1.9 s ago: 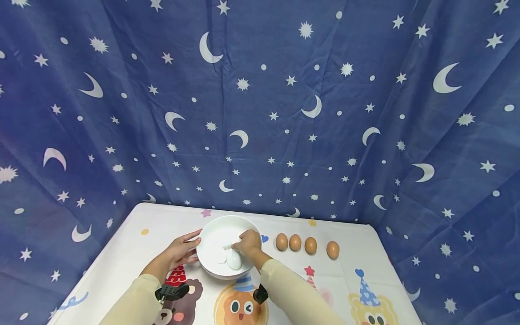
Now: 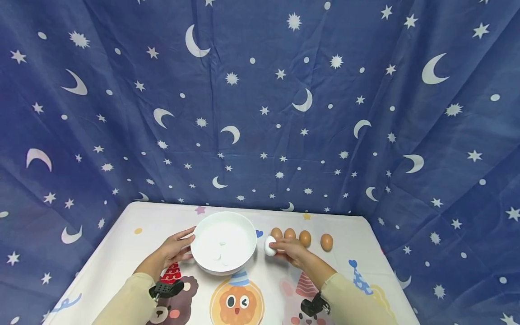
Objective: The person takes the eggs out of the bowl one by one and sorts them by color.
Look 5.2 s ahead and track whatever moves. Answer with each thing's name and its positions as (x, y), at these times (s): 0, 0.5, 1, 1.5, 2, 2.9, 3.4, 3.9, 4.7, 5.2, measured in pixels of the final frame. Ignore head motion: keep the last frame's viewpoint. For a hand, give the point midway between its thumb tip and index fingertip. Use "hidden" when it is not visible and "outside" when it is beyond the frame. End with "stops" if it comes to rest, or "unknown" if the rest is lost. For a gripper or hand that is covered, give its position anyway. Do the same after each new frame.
white egg: (271, 246) (275, 256) (276, 257) (274, 257) (284, 257) stops
right hand: (269, 244) (275, 252) (275, 254) (276, 255) (280, 241) (230, 243) (228, 246) (228, 250) (224, 251) (224, 247)

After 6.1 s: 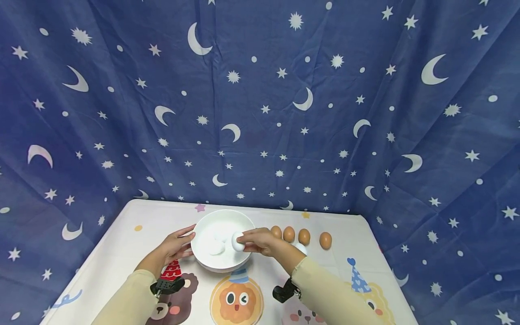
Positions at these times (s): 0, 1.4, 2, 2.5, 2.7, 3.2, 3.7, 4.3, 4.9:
white egg: (238, 241) (273, 253) (274, 253) (267, 252) stops
right hand: (237, 239) (272, 249) (273, 248) (277, 241) (270, 234) (237, 231) (218, 239) (209, 249) (210, 249)

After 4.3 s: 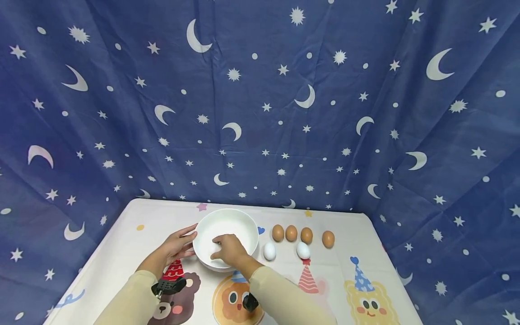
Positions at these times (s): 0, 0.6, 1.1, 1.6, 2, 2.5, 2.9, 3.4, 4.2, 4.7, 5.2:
white egg: (303, 250) (303, 250) (303, 250) (303, 250) (303, 250) (303, 250) (303, 250) (303, 250) (301, 252) (296, 253) (292, 253)
white egg: (217, 249) (218, 248) (217, 248) (217, 249) (223, 243) (260, 233) (295, 235) (314, 245) (314, 253) (309, 253) (305, 254)
right hand: (211, 249) (212, 249) (213, 248) (216, 244) (223, 239) (260, 229) (297, 231) (315, 241) (316, 248) (309, 250) (305, 250)

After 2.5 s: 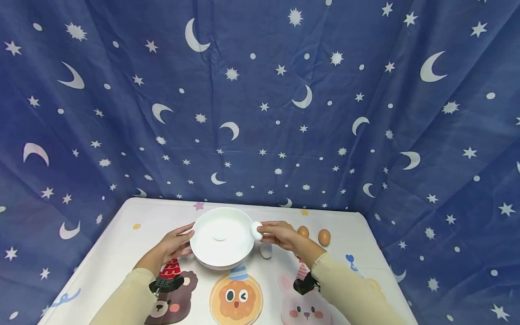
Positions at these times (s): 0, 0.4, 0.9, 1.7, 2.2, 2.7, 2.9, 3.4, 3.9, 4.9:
white egg: (299, 249) (299, 249) (299, 249) (297, 250) (292, 251) (288, 251) (287, 251) (285, 250) (282, 250) (288, 250)
white egg: (257, 231) (292, 233) (311, 243) (310, 251) (305, 251) (302, 252) (301, 252) (298, 252) (296, 252) (301, 252)
right hand: (257, 227) (293, 230) (311, 240) (312, 246) (305, 248) (302, 248) (302, 248) (299, 248) (297, 248) (295, 232)

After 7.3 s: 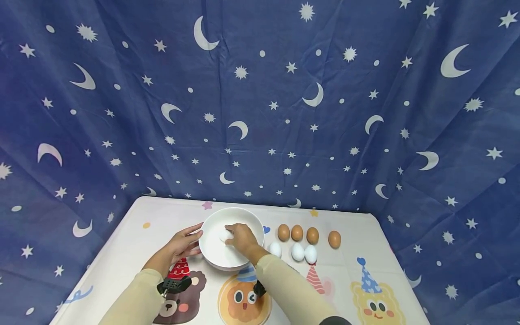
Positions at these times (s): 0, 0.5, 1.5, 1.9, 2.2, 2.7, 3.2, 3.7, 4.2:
white egg: (227, 237) (229, 238) (235, 242) (238, 248) (256, 245) (306, 244) (324, 246) (328, 252) (326, 253)
right hand: (224, 235) (226, 239) (234, 242) (239, 247) (255, 244) (306, 243) (323, 246) (328, 251) (327, 252)

